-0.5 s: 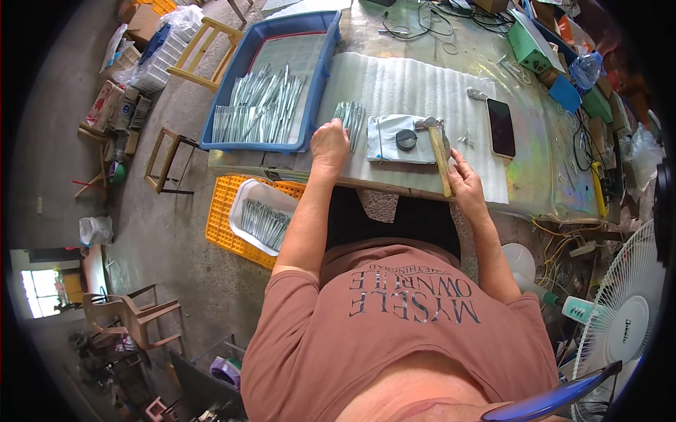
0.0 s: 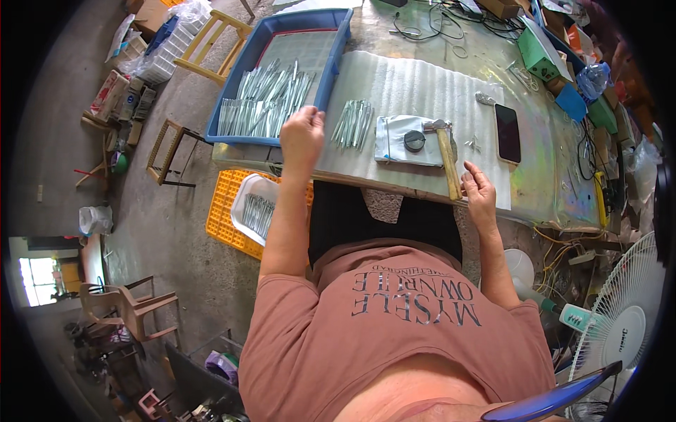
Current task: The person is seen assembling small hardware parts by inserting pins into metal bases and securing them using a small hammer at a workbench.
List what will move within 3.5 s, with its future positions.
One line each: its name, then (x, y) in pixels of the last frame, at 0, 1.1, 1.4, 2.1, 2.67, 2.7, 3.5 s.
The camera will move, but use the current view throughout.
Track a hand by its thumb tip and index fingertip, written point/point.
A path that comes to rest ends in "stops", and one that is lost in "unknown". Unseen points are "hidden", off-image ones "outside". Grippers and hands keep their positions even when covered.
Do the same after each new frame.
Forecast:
thin flat metal strip: hidden hidden hidden (393, 140) (412, 165) stops
left hand: (320, 114)/(315, 113) (293, 124)/(290, 122) (295, 121)/(291, 119) (400, 147)/(400, 147) (424, 176)/(427, 178) (419, 174)/(421, 175) (415, 180)/(414, 178)
right hand: (466, 175)/(464, 163) (468, 178)/(465, 168) (469, 177)/(467, 167) (431, 180)/(425, 178) (446, 191)/(439, 191) (454, 187)/(448, 185) (475, 147)/(477, 145)

